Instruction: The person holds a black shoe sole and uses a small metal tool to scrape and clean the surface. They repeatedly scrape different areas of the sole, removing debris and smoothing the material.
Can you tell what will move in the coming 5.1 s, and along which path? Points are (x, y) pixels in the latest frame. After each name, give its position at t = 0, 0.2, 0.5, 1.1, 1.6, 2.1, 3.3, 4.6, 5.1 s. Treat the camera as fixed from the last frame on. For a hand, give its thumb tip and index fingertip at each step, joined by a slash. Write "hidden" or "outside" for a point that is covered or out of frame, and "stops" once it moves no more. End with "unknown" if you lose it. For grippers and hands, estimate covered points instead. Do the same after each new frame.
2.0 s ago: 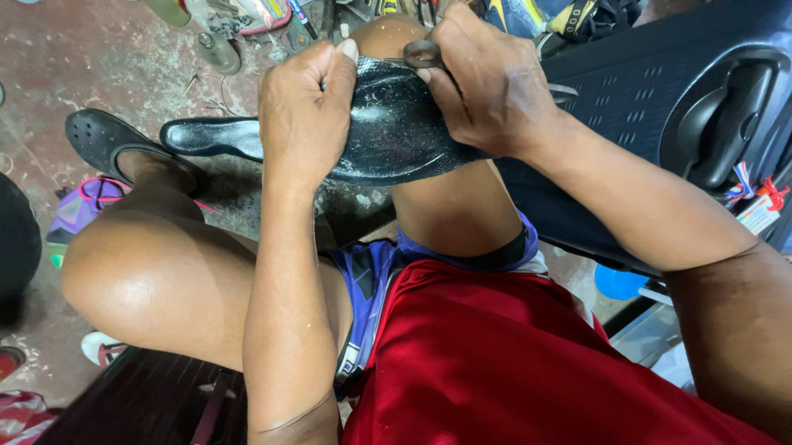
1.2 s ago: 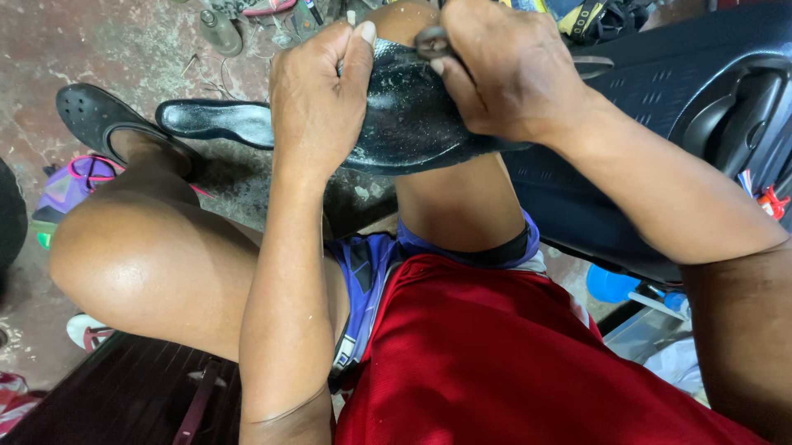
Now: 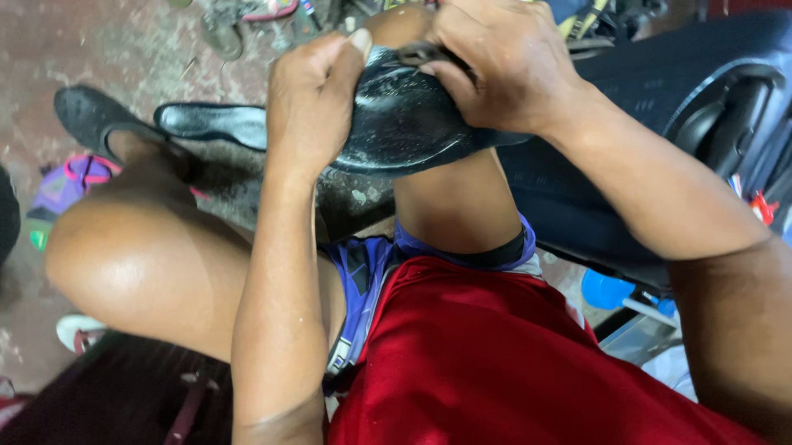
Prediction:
black rubber shoe sole: (421, 114) (418, 115) (415, 117) (409, 125) (408, 125) (408, 123) (405, 135) (412, 130) (349, 64)
metal scissors: (431, 54) (423, 64) (416, 58) (413, 86) (402, 73) (404, 76) (394, 99) hidden outside
left hand: (361, 36)/(344, 74) (358, 33)/(338, 77) (358, 38)/(344, 80) (358, 40)/(334, 80) (358, 43)/(338, 86) (367, 42)/(355, 78) (368, 40)/(340, 82) (329, 60)/(326, 101) (56, 13)/outside
right hand: (437, 67)/(451, 50) (433, 76)/(448, 63) (427, 74)/(436, 56) (420, 95)/(427, 77) (417, 89)/(422, 70) (419, 86)/(421, 68) (413, 104)/(410, 85) unknown

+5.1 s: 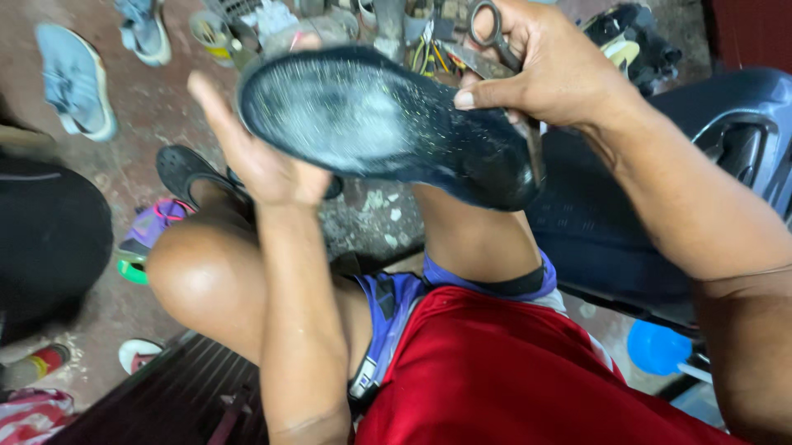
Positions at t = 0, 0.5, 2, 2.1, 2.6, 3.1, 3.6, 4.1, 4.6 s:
black rubber shoe sole: (390, 124) (362, 108) (396, 104) (397, 104) (395, 104) (403, 107) (401, 107) stops
metal scissors: (501, 68) (478, 80) (498, 64) (495, 74) (496, 61) (498, 84) (499, 63) (498, 83) (496, 77)
left hand: (197, 86)/(319, 60) (258, 120)/(351, 49) (353, 73)/(392, 52) (355, 71)/(395, 53) (349, 69)/(391, 54) (355, 69)/(402, 54) (358, 71)/(400, 52) (352, 66)/(397, 53) (354, 62)/(396, 47)
right hand: (460, 102)/(470, 62) (444, 112)/(453, 76) (458, 73)/(468, 65) (457, 79)/(469, 70) (458, 76)/(471, 69) (453, 78)/(467, 78) (455, 75)/(470, 75) (450, 84)/(468, 86) (452, 91)/(466, 89)

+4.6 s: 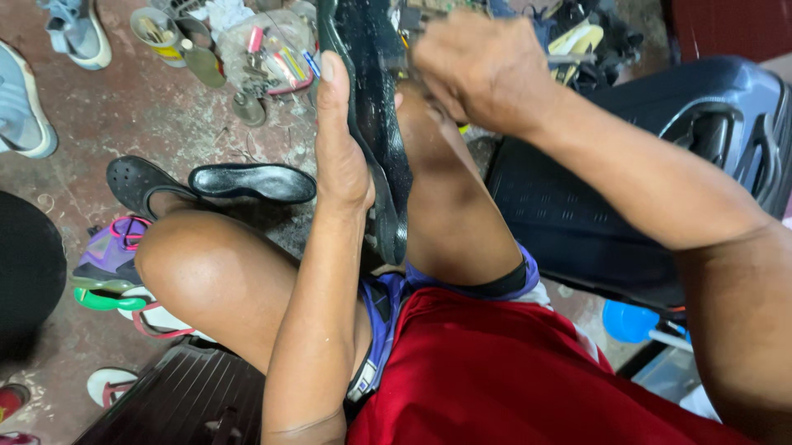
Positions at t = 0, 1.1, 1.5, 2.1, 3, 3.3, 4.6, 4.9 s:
black rubber shoe sole: (372, 105) (359, 104) (363, 101) (367, 102) (362, 104) (365, 109) (208, 109) (230, 107)
metal scissors: (470, 62) (452, 54) (457, 26) (469, 15) (471, 41) (467, 77) (303, 79) (321, 92)
left hand: (321, 56)/(364, 37) (290, 59)/(346, 36) (298, 58)/(357, 41) (313, 59)/(364, 45) (292, 63)/(353, 40) (295, 62)/(358, 47) (101, 166)/(143, 28) (134, 152)/(172, 19)
right hand: (427, 80)/(442, 77) (419, 75)/(427, 64) (421, 37)/(421, 31) (434, 31)/(436, 28) (425, 61)/(439, 51) (426, 79)/(443, 75) (301, 89)/(299, 63) (313, 97)/(307, 84)

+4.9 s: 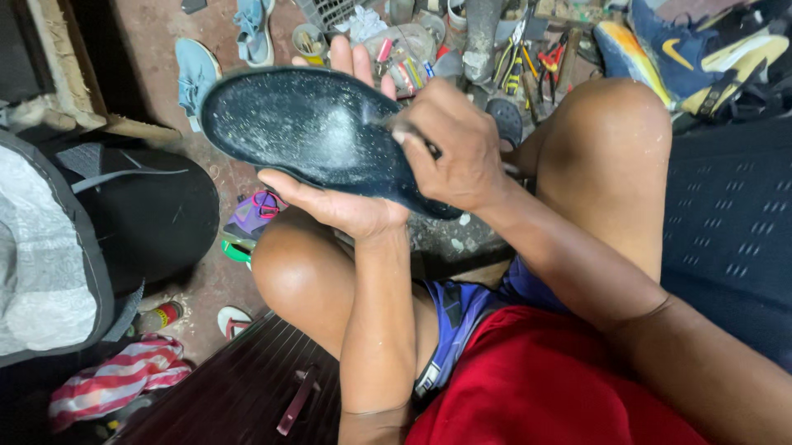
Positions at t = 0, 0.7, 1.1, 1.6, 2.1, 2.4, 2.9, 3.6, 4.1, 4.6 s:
black rubber shoe sole: (332, 138) (335, 139) (340, 139) (364, 127) (363, 119) (357, 124) (352, 131) (345, 127) (354, 126) (365, 122)
metal scissors: (411, 131) (426, 143) (431, 134) (416, 127) (436, 122) (454, 138) (440, 119) (428, 123) (435, 112) (427, 112)
left hand: (257, 176)/(297, 62) (259, 179)/(298, 69) (269, 179)/(318, 70) (300, 159)/(349, 69) (297, 153)/(357, 66) (289, 152)/(348, 66) (286, 154)/(344, 69) (273, 161)/(332, 72) (293, 158)/(349, 75) (308, 150)/(357, 75)
right hand: (402, 134)/(399, 124) (414, 148)/(409, 129) (419, 138)/(424, 122) (409, 127)/(413, 115) (419, 122)/(422, 109) (437, 135)/(444, 120) (422, 121)/(436, 110) (412, 128)/(419, 117) (424, 108)/(426, 98) (416, 114)/(419, 105)

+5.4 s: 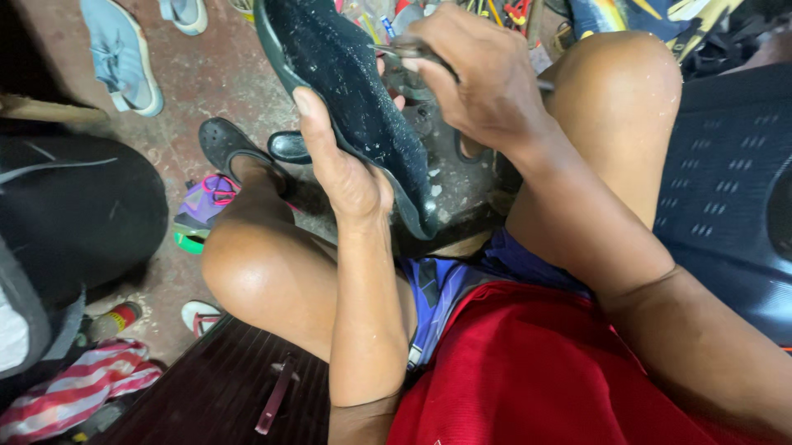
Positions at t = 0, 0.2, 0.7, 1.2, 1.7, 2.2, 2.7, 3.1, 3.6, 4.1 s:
black rubber shoe sole: (349, 99) (353, 94) (351, 106) (305, 96) (280, 84) (318, 88) (323, 95) (320, 96) (295, 90) (281, 79)
metal scissors: (431, 57) (436, 45) (422, 58) (441, 50) (425, 104) (416, 82) (411, 96) (409, 110) (421, 97) (412, 93)
left hand: (293, 95)/(341, 51) (299, 92)/(350, 54) (281, 90)/(349, 52) (233, 114)/(271, 59) (231, 170)/(268, 45) (267, 131)/(337, 64) (254, 128)/(326, 62) (250, 129)/(322, 62) (209, 134)/(284, 47) (224, 124)/(285, 39)
right hand: (424, 62)/(420, 42) (423, 55)/(410, 41) (428, 62)/(409, 47) (422, 72)/(426, 50) (388, 125)/(401, 102) (418, 91)/(413, 76) (415, 98)/(397, 87) (410, 108)/(400, 99) (408, 111)/(409, 103) (385, 112)/(397, 100)

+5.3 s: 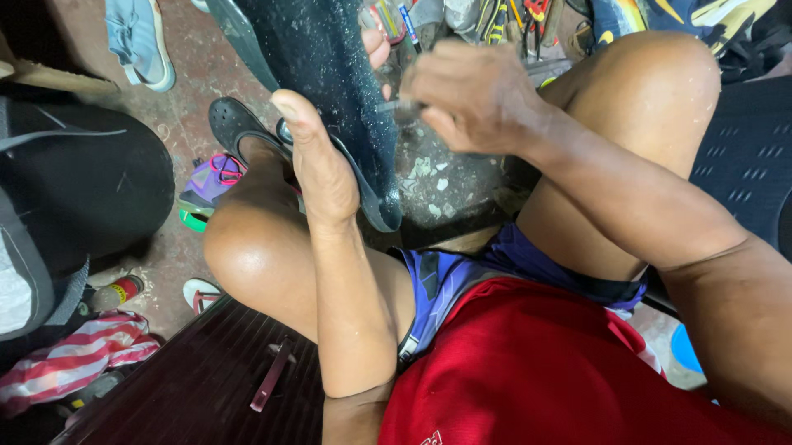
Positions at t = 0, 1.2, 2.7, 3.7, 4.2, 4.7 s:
black rubber shoe sole: (332, 74) (323, 88) (319, 91) (336, 83) (345, 89) (270, 81)
metal scissors: (418, 105) (427, 120) (428, 129) (456, 110) (431, 96) (433, 102)
left hand: (271, 107)/(346, 42) (239, 107)/(353, 40) (213, 93)/(350, 44) (263, 95)/(360, 49) (277, 90)/(359, 44) (209, 109)/(274, 28)
right hand: (426, 113)/(417, 101) (428, 121)/(420, 107) (420, 135)/(414, 118) (432, 124)/(430, 121) (416, 105)/(417, 91) (415, 112)/(422, 96)

